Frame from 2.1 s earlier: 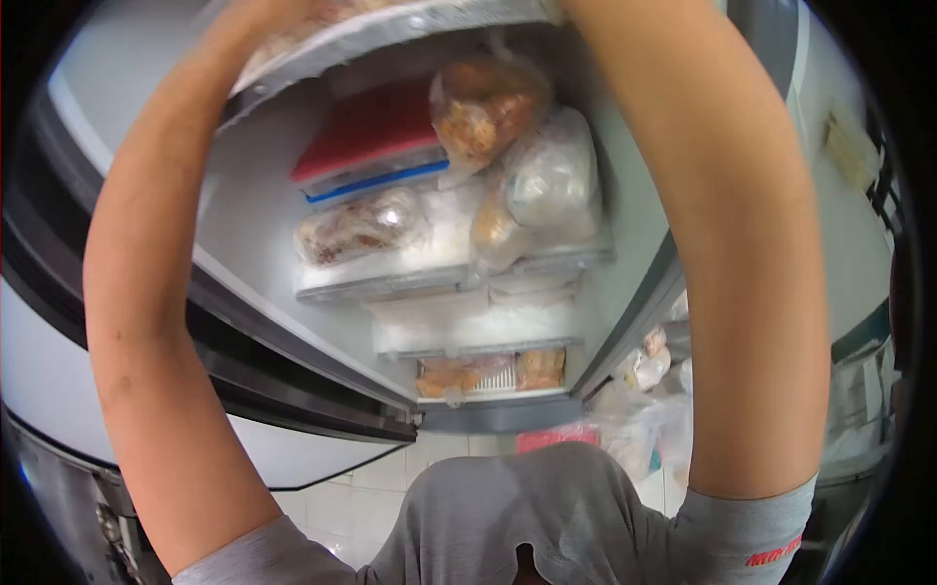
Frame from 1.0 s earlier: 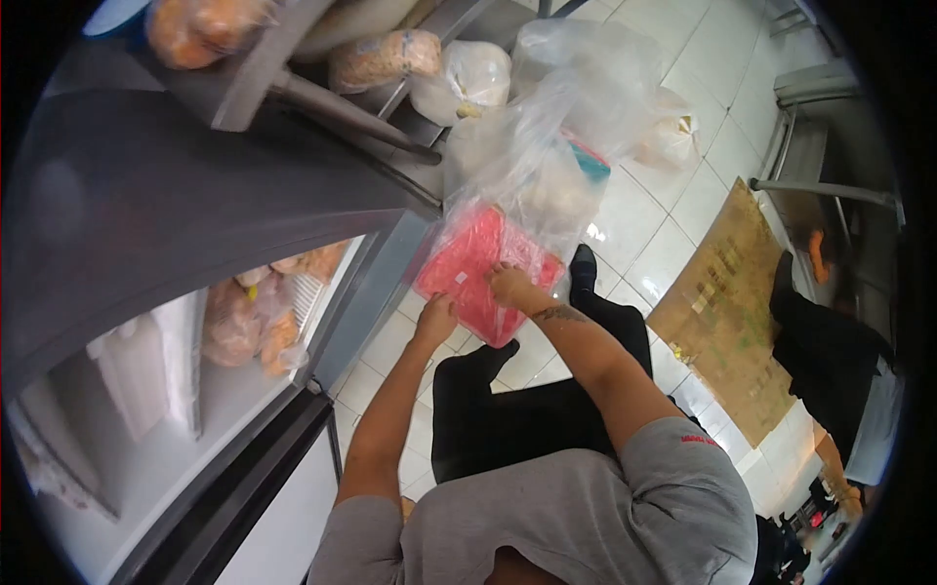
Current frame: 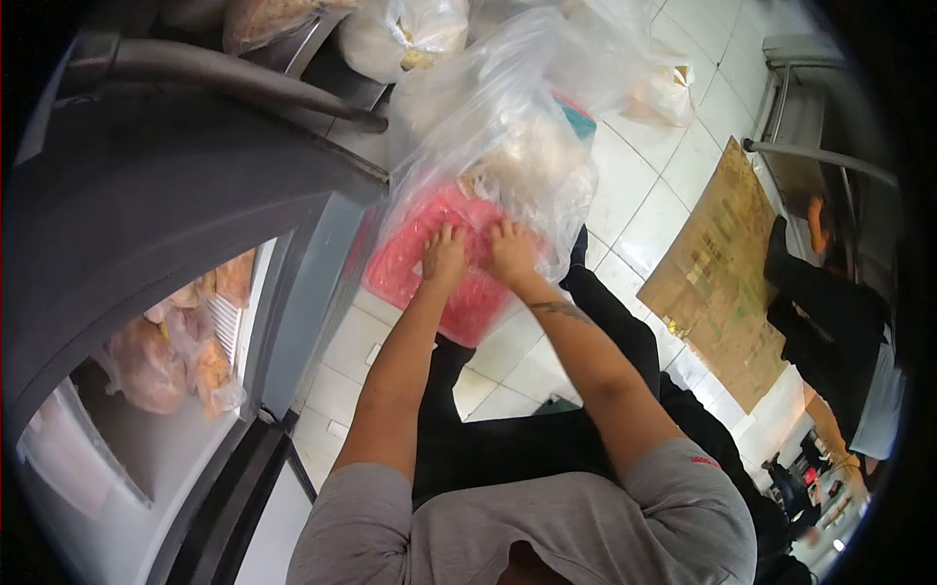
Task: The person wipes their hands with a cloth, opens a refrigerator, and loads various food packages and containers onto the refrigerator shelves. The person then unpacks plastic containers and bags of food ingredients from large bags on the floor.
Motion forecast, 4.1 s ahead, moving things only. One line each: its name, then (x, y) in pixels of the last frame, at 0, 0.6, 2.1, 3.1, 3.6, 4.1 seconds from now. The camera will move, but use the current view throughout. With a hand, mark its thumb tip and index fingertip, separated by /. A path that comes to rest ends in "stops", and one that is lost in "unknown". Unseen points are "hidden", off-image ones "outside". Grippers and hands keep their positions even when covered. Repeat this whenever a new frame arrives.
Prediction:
food container with pink lid: (451, 263) (451, 263) (451, 263) (474, 288) (519, 321) hidden
large clear plastic bag: (483, 183) (475, 189) (483, 198) (493, 191) (460, 182) (460, 182)
left hand: (463, 253)/(461, 230) (436, 260)/(426, 257) (414, 261)/(408, 242) (476, 267)/(493, 259) (527, 341)/(548, 308) unknown
right hand: (493, 251)/(496, 229) (436, 267)/(442, 266) (534, 272)/(555, 258) (530, 314)/(548, 281) (596, 362)/(633, 287) unknown

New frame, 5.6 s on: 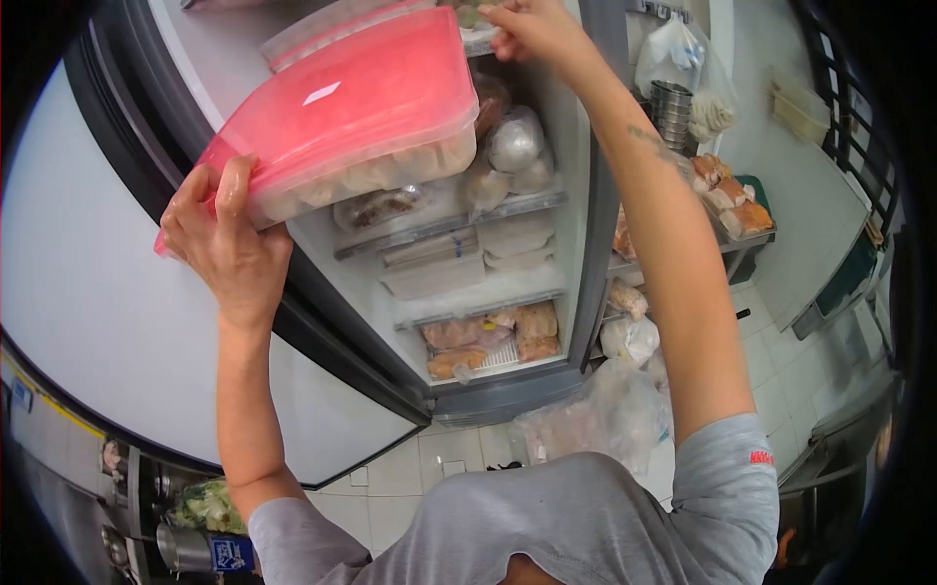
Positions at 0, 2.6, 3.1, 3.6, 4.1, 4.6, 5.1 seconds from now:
clear container of pale pink dumplings: (564, 434) (564, 434) (564, 434) (564, 434) (567, 444) (557, 439) (634, 436)
large clear plastic bag: (593, 417) (593, 417) (600, 423) (585, 439) (598, 431) (607, 407) (607, 407)

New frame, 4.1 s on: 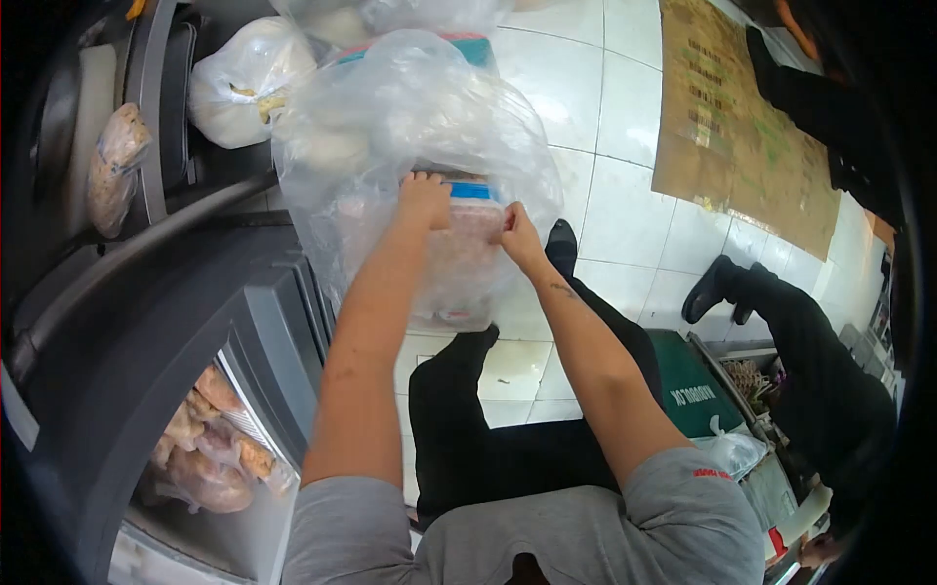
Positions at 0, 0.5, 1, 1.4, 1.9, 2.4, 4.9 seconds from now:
clear container of pale pink dumplings: (425, 241) (411, 305) (520, 422) hidden hidden hidden hidden
large clear plastic bag: (417, 175) (320, 251) stops
left hand: (437, 218)/(445, 191) (431, 315)/(445, 292) (348, 569)/(303, 509) unknown
right hand: (497, 234)/(508, 222) (504, 328)/(508, 285) (615, 301)/(611, 262) unknown

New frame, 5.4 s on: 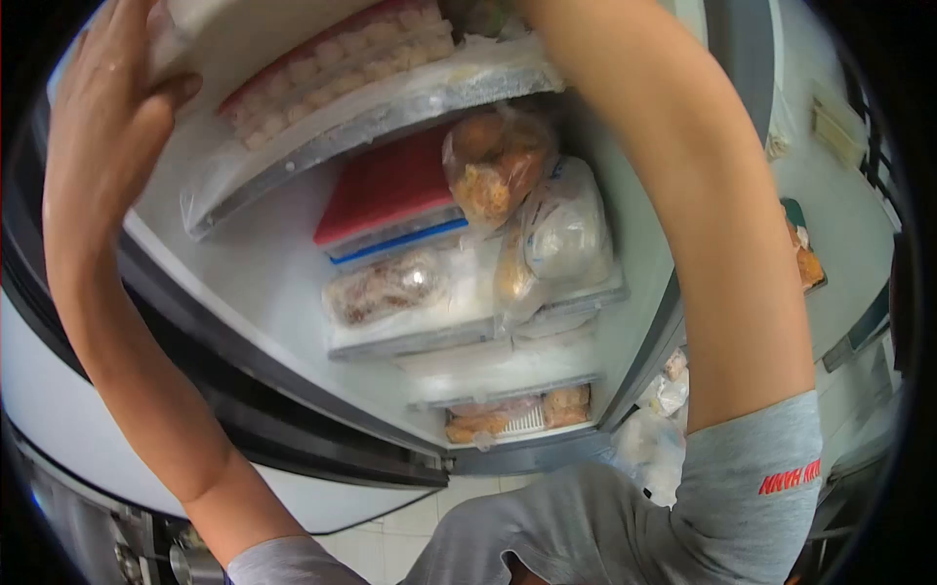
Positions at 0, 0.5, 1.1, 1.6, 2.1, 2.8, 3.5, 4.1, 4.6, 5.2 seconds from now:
blue-lidded container with two white stickers: (585, 487) (585, 487) (585, 487) (585, 487) (585, 487) (586, 499) (614, 503) (687, 479) (644, 558) (650, 563)
large clear plastic bag: (647, 450) (647, 450) (647, 450) (647, 450) (641, 482) (624, 485) (618, 481) (622, 471) stops

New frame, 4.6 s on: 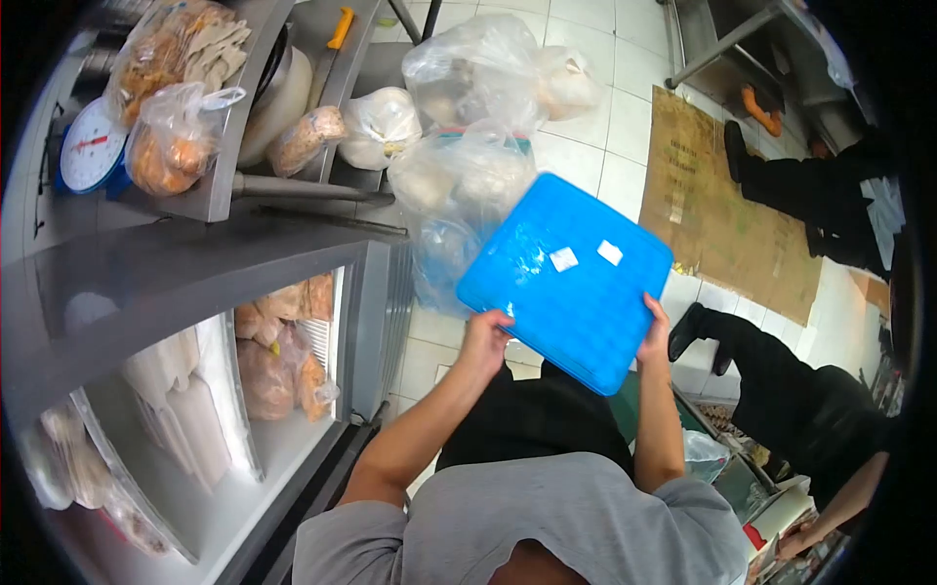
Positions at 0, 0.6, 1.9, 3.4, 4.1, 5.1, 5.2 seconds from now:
blue-lidded container with two white stickers: (565, 281) (583, 263) (556, 221) stops
blue-lidded container with brand label: (444, 263) (444, 263) (485, 262) (586, 192) (581, 197) (614, 190) (615, 190)
clear container of orange-brown rolls: hidden hidden hidden hidden (504, 260) (507, 259) (519, 248)
large clear plastic bag: (457, 205) (457, 205) (457, 205) (460, 211) (483, 210) (466, 221) (468, 219)
left hand: (505, 316)/(506, 302) (527, 258)/(529, 266) (493, 246)/(502, 232) (565, 178)/(562, 170) (486, 238)/(484, 236) (491, 261)/(501, 249) (490, 250)/(499, 235)
right hand: (645, 295)/(628, 285) (637, 286)/(634, 270) (542, 247)/(535, 238) (635, 300)/(635, 305) (640, 248)/(641, 246) (596, 205)/(598, 192) (617, 210)/(626, 207)

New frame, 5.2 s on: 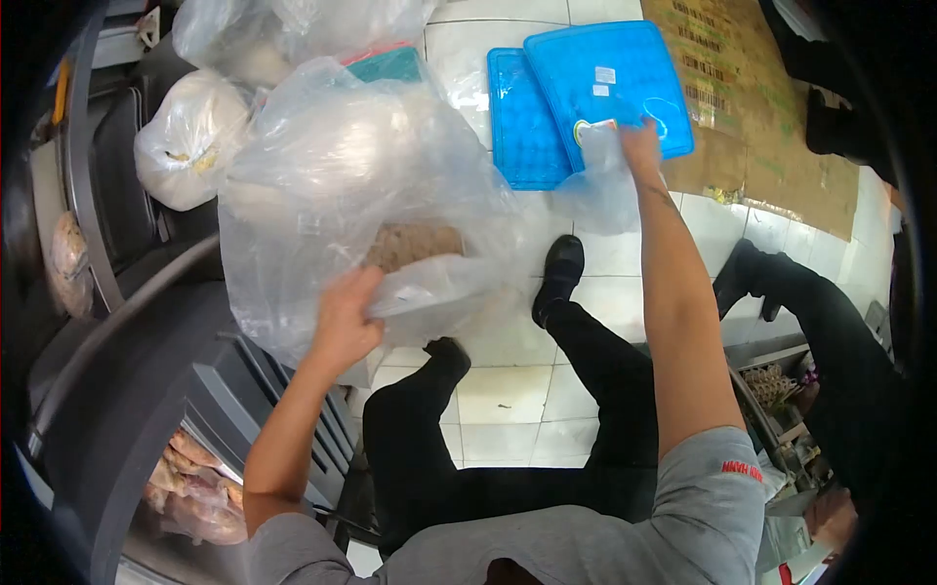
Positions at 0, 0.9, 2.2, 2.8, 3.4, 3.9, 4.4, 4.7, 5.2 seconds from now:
blue-lidded container with brand label: (609, 91) (616, 164) stops
clear container of orange-brown rolls: (425, 290) (574, 121) stops
clear labelled container of brownish dumplings: (414, 243) hidden (406, 233) (382, 260) (328, 305) (178, 244) (600, 126) stops
large clear plastic bag: (366, 205) (363, 187) (368, 192) (375, 201) (381, 201) (496, 229) (365, 185) (374, 174) (367, 175)
left hand: (367, 315)/(376, 278) (506, 131)/(504, 117) (444, 243)/(458, 226) (385, 294)/(404, 290) (301, 377)/(307, 346) (113, 419)/(109, 342) (522, 165)/(517, 159) (361, 205)/(362, 211) (349, 147)/(314, 127)
right hand: (619, 126)/(633, 117) (568, 199)/(570, 200) (452, 205)/(472, 182) (453, 237)/(457, 207) (528, 244)/(529, 233) (627, 232)/(625, 218) (698, 243)/(693, 235) (671, 210)/(667, 209) (655, 184)/(653, 183)

